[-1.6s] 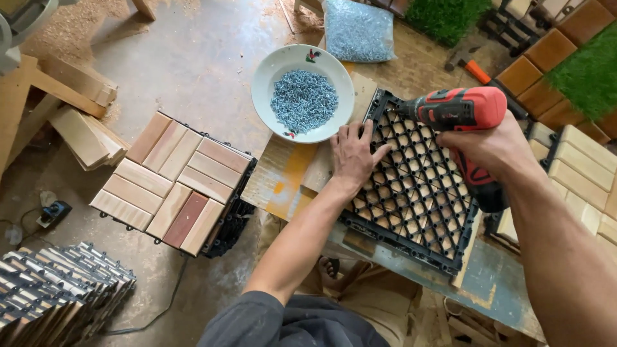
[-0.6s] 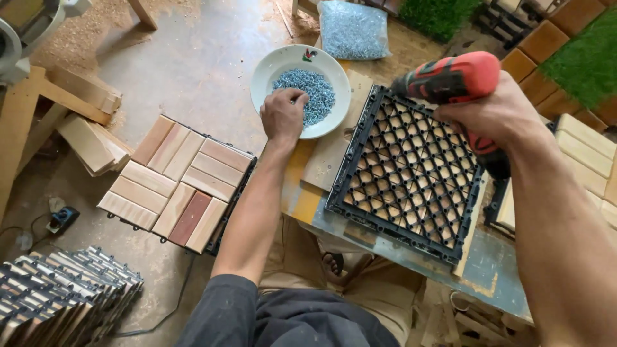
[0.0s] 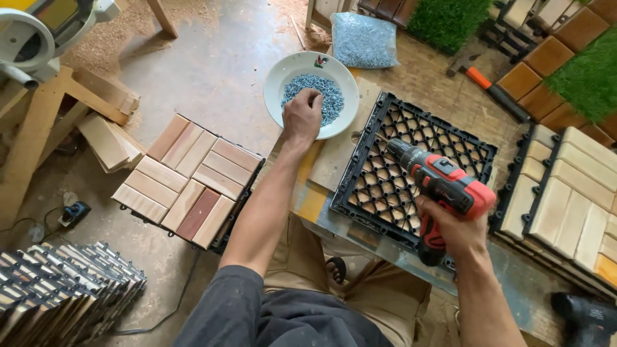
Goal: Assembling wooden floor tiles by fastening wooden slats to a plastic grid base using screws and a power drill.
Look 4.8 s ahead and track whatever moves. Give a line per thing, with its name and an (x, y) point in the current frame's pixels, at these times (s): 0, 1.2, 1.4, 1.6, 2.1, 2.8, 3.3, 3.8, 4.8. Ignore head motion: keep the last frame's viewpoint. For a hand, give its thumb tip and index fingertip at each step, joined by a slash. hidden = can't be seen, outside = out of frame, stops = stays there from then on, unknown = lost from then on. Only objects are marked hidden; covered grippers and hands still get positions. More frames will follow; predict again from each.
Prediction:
red and black cordless drill: (445, 185) (462, 176) (458, 155) (450, 140) (427, 114) (469, 167) (461, 180) (452, 196) (464, 189)
small silver screw: hidden hidden hidden hidden hidden (361, 121) (375, 124) (378, 140) (371, 153)
left hand: (320, 96)/(321, 95) (369, 124)/(366, 128) (352, 117)/(343, 106) (331, 116)/(317, 109) (337, 116)/(322, 101) (363, 127)/(352, 125) (367, 122)/(373, 125) (371, 134)/(377, 139) (366, 132)/(368, 150)
right hand: (407, 202)/(418, 202) (440, 196)/(447, 181) (440, 179)/(439, 169) (434, 167)/(428, 145) (428, 144)/(410, 119) (436, 186)/(450, 171) (431, 193)/(432, 186) (431, 213)/(450, 166) (435, 211)/(447, 193)

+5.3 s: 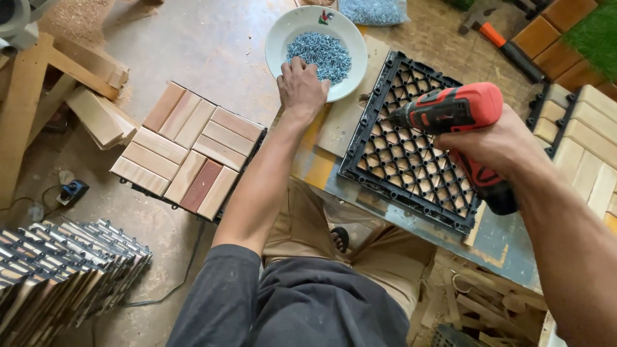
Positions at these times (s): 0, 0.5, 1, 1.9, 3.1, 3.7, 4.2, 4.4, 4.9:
red and black cordless drill: (455, 110) (437, 93) (437, 107) (472, 170) (434, 128) (415, 127) (490, 150) (521, 178) (516, 190)
small silver screw: hidden hidden hidden (377, 113) (366, 135) hidden hidden hidden hidden
left hand: (329, 82)/(315, 76) (330, 75)/(319, 60) (322, 62)/(322, 52) (369, 108)/(377, 117) (365, 169)/(371, 124) (365, 162)/(371, 122) (322, 70)/(313, 72) (327, 60)/(326, 62) (415, 117)/(419, 122)
right hand: (439, 145)/(438, 110) (438, 126)/(419, 101) (433, 146)/(421, 113) (439, 185)/(458, 141) (433, 159)/(422, 139) (425, 142)/(394, 117) (466, 177)/(471, 149) (487, 197)/(512, 148) (479, 203)/(502, 164)

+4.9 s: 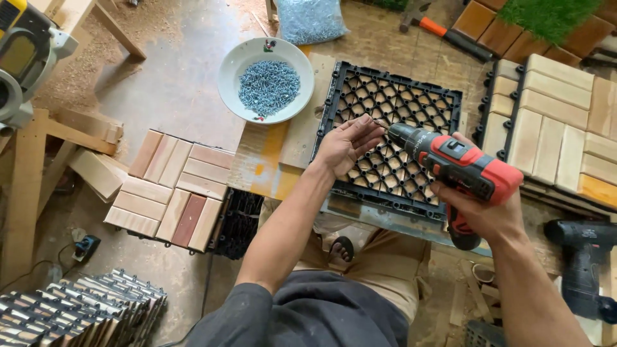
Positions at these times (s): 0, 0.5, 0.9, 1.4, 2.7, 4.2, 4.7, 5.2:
red and black cordless drill: (465, 169) (462, 173) (456, 199) (469, 143) (415, 120) (477, 147) (453, 158) (462, 169)
small silver screw: (374, 120) (372, 123) (377, 137) (380, 132) hidden hidden hidden hidden
small silver screw: hidden hidden hidden hidden hidden hidden (366, 109) (378, 126)
left hand: (365, 118)/(372, 121) (366, 115)/(372, 123) (371, 129)/(376, 135) (385, 162)/(354, 109) (381, 214)/(360, 138) (275, 85)/(274, 83) (357, 105)/(364, 110) (375, 118)/(381, 130)
right hand: (433, 188)/(448, 147) (433, 190)/(450, 148) (447, 218)/(454, 163) (446, 172)/(453, 163) (416, 152)/(392, 110) (448, 169)/(460, 158) (424, 175)/(428, 166) (439, 187)/(450, 136)

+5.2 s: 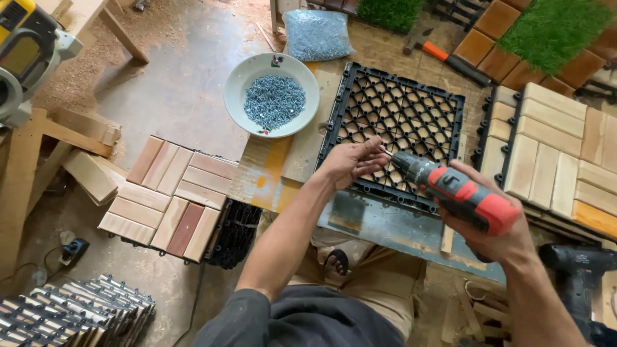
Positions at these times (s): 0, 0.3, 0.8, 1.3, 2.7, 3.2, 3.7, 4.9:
red and black cordless drill: (465, 198) (468, 151) (442, 131) (425, 133) (503, 185) (471, 146) (455, 133) (511, 203)
small silver screw: hidden hidden hidden hidden (419, 150) (402, 146) hidden hidden
left hand: (380, 141)/(384, 152) (389, 170)/(362, 114) (379, 161)/(367, 122) (283, 112)/(276, 108) (403, 138)/(393, 140) (409, 174)/(382, 122) (311, 107)/(301, 91) (280, 99)/(279, 97)
right hand: (441, 213)/(453, 164) (447, 179)/(449, 165) (436, 161)/(431, 139) (429, 148)/(402, 125) (476, 205)/(488, 166) (460, 174)/(453, 151) (456, 160)/(437, 134) (481, 219)/(500, 175)

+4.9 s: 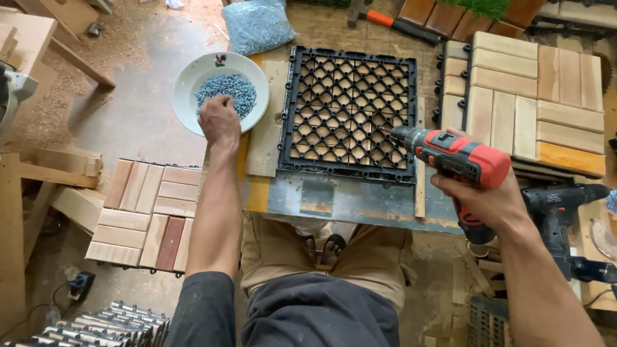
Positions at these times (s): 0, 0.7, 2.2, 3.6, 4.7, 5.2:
red and black cordless drill: (459, 159) (462, 164) (429, 96) (458, 178) (421, 73) (411, 63)
small silver screw: hidden hidden hidden (362, 132) (361, 96) hidden
left hand: (232, 101)/(230, 99) (364, 116)/(368, 119) (273, 92)/(259, 81) (352, 131)/(360, 129) (366, 132)/(328, 92) (274, 92)/(258, 81)
right hand: (434, 181)/(447, 133) (431, 182)/(437, 171) (431, 125)/(410, 103) (426, 196)/(432, 182) (409, 105)/(406, 78) (412, 95)/(391, 76)

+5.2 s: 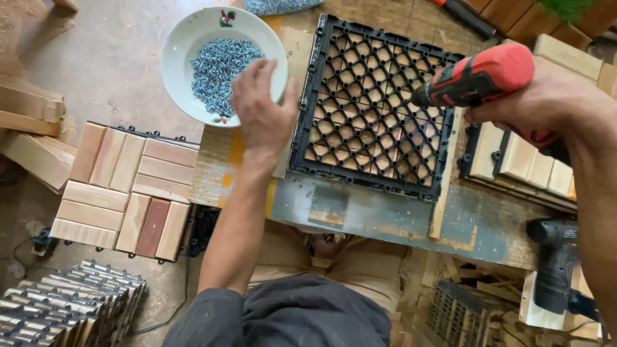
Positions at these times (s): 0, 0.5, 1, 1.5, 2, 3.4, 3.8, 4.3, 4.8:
red and black cordless drill: (478, 79) (454, 90) (500, 136) (467, 186) (466, 196) (476, 25) (464, 24) (478, 64) (458, 166)
small silver screw: hidden hidden hidden (372, 111) (378, 129) hidden hidden hidden hidden
left hand: (295, 78)/(276, 60) (241, 84)/(237, 82) (304, 101)/(297, 84) (363, 98)/(374, 106) (374, 119)/(377, 127) (394, 122)/(358, 77) (385, 116)/(368, 83) (247, 87)/(240, 83) (339, 95)/(342, 105)
right hand: (469, 119)/(447, 88) (460, 134)/(441, 99) (455, 171)/(467, 162) (417, 207)/(434, 199) (448, 217)/(461, 159) (457, 71)/(452, 47) (458, 71)/(447, 39) (449, 107)/(459, 103) (412, 192)/(431, 175)

